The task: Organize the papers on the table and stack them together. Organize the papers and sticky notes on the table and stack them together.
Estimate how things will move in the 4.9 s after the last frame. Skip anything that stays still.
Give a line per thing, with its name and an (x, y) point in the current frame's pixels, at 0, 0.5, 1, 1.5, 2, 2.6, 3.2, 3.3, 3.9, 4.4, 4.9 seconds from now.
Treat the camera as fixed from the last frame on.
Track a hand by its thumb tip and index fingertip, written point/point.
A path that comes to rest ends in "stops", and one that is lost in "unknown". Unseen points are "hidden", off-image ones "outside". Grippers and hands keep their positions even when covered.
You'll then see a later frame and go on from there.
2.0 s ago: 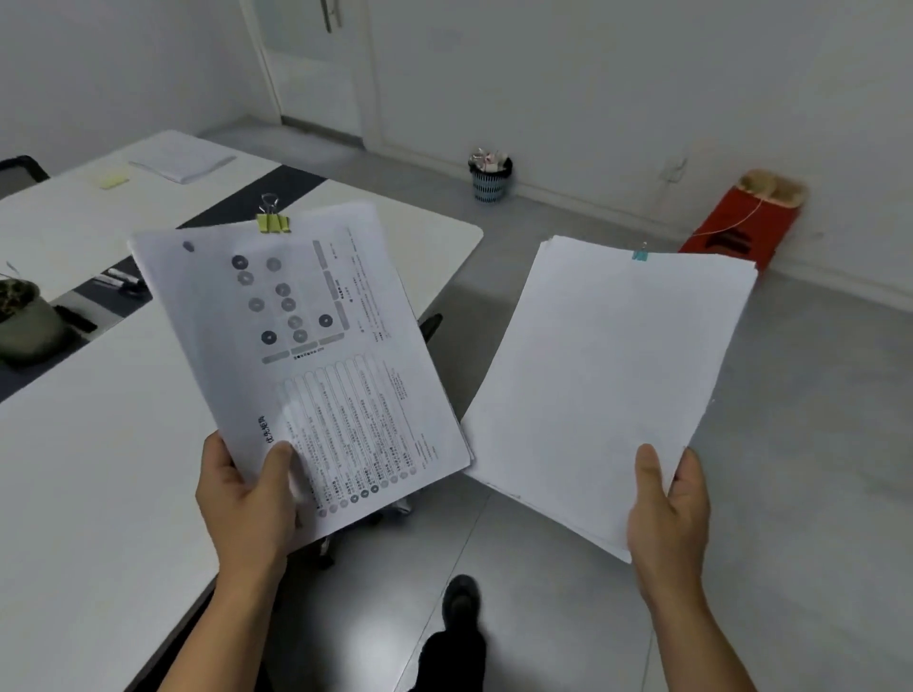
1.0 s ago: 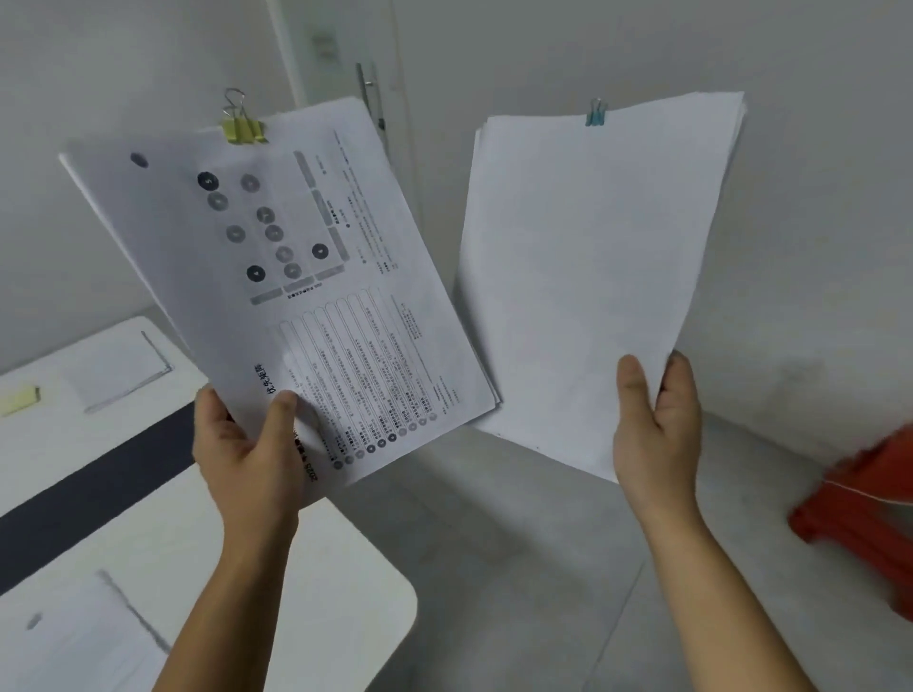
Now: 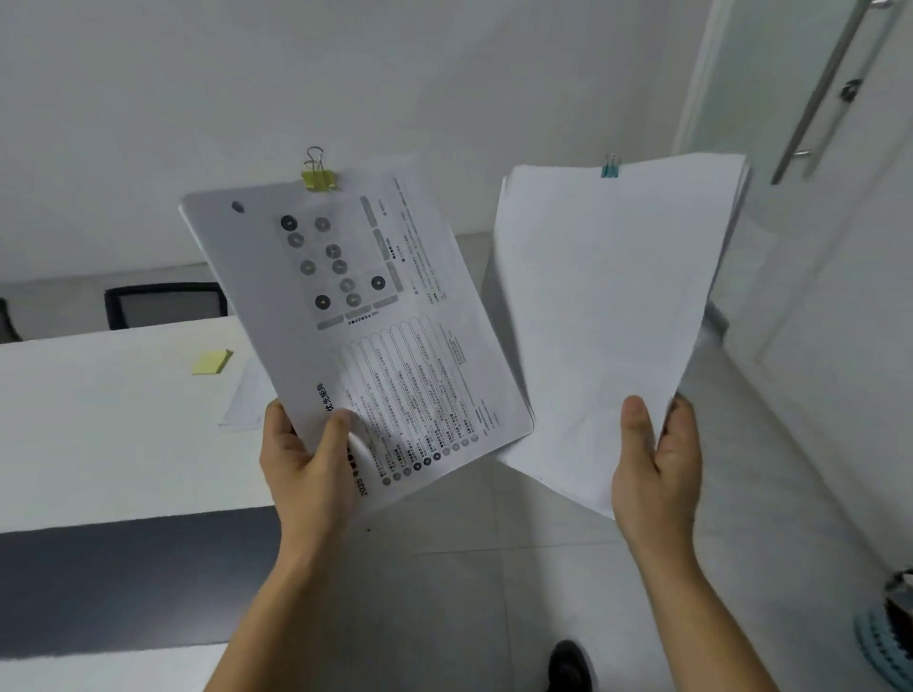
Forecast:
printed diagram papers with yellow clip: (359, 331) (249, 280) (170, 268) (285, 369) (359, 392) (324, 376) (304, 389) (306, 390) (302, 393) (294, 384) (281, 388)
blank papers with teal clip: (606, 328) (384, 192) (261, 170) (235, 267) (272, 348) (251, 361) hidden hidden hidden hidden hidden
left hand: (339, 415)/(320, 393) (262, 302)/(247, 287) (200, 256)/(187, 250) (318, 305)/(307, 301) (370, 335)/(368, 342) (336, 323)/(330, 328) (333, 338)/(327, 354) (332, 338)/(328, 355) (317, 341)/(314, 355) (304, 328)/(295, 341) (355, 266)/(353, 271)
right hand: (632, 400)/(631, 386) (411, 218)/(407, 214) (291, 180)/(287, 177) (246, 251)/(243, 256) (251, 331)/(252, 336) (242, 339)/(231, 355) (264, 340)/(266, 349) (260, 342)/(261, 356) (253, 343)/(253, 352) (259, 333)/(236, 351) (265, 276)/(246, 290)

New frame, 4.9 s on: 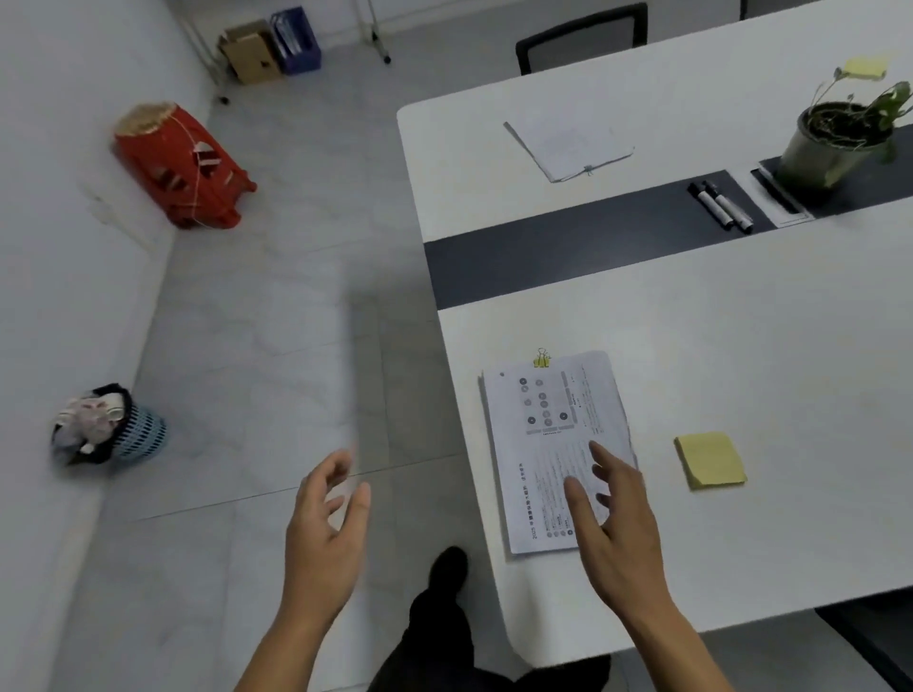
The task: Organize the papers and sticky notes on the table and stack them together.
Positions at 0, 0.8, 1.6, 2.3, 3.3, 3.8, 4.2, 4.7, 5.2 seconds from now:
yellow sticky note pad: (863, 69) (863, 69) (863, 69) (863, 69) (863, 69) (863, 69) (863, 69) (851, 79) (763, 63)
left hand: (363, 487)/(351, 451) (176, 291)/(173, 273) (222, 68)/(219, 57) outside outside outside outside (835, 62)/(854, 78) (747, 48)/(779, 67)
right hand: (574, 482)/(591, 442) (299, 293)/(322, 269) (287, 50)/(299, 36) outside outside outside outside/(750, 3) (718, 46)/(721, 62) (687, 55)/(677, 78)

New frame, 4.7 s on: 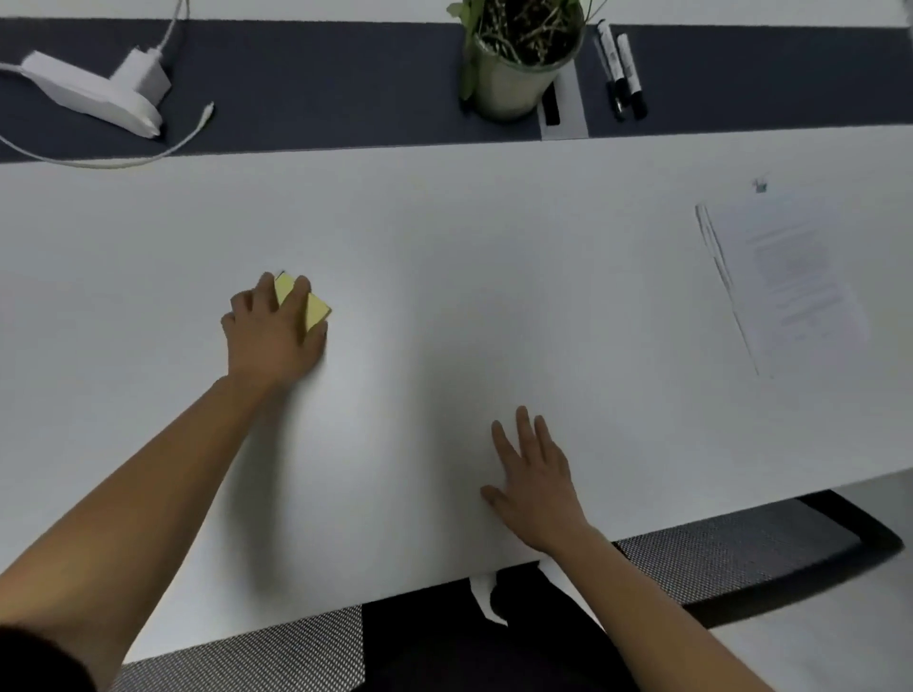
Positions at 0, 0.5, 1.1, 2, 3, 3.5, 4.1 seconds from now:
printed text papers with teal clip: (785, 278) (785, 278) (787, 273) (686, 355) outside outside outside
yellow sticky note pad: (300, 304) (427, 395) (578, 393) (603, 393) outside outside outside
left hand: (324, 330)/(303, 294) (468, 410)/(414, 359) (601, 391)/(566, 377) (618, 403)/(599, 389) outside outside outside
right hand: (485, 481)/(501, 418) (570, 439)/(575, 406) (785, 324)/(800, 301) (726, 407)/(753, 381) outside outside outside

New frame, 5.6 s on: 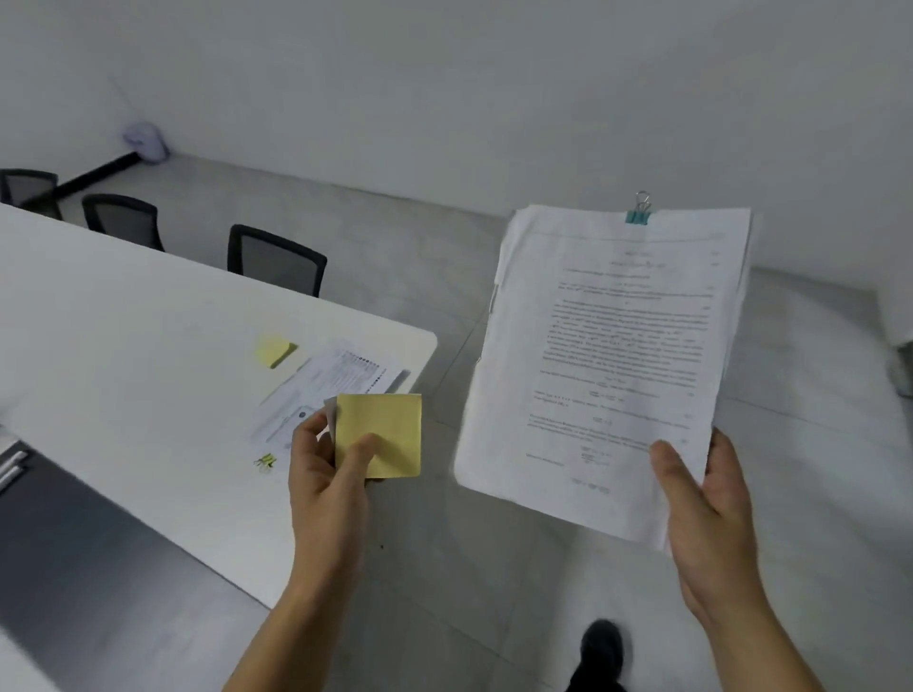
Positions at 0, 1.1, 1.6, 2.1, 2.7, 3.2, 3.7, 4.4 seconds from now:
printed text papers with teal clip: (611, 364) (317, 270) (325, 393) (328, 402) (321, 392) stops
yellow sticky note pad: (377, 435) (304, 342) (364, 361) (356, 379) (303, 322) (271, 345) stops
left hand: (377, 436)/(350, 404) (304, 343)/(281, 357) (368, 364)/(360, 364) (355, 386)/(352, 384) (291, 331)/(297, 333) (335, 364)/(316, 389) (335, 359)/(317, 392) (354, 372)/(351, 415)
right hand: (664, 445)/(671, 412) (338, 247)/(327, 249) (313, 355)/(305, 366) (315, 358)/(313, 368) (300, 311)/(305, 322) (276, 333)/(270, 338) (293, 346)/(261, 345) (281, 355)/(241, 350)

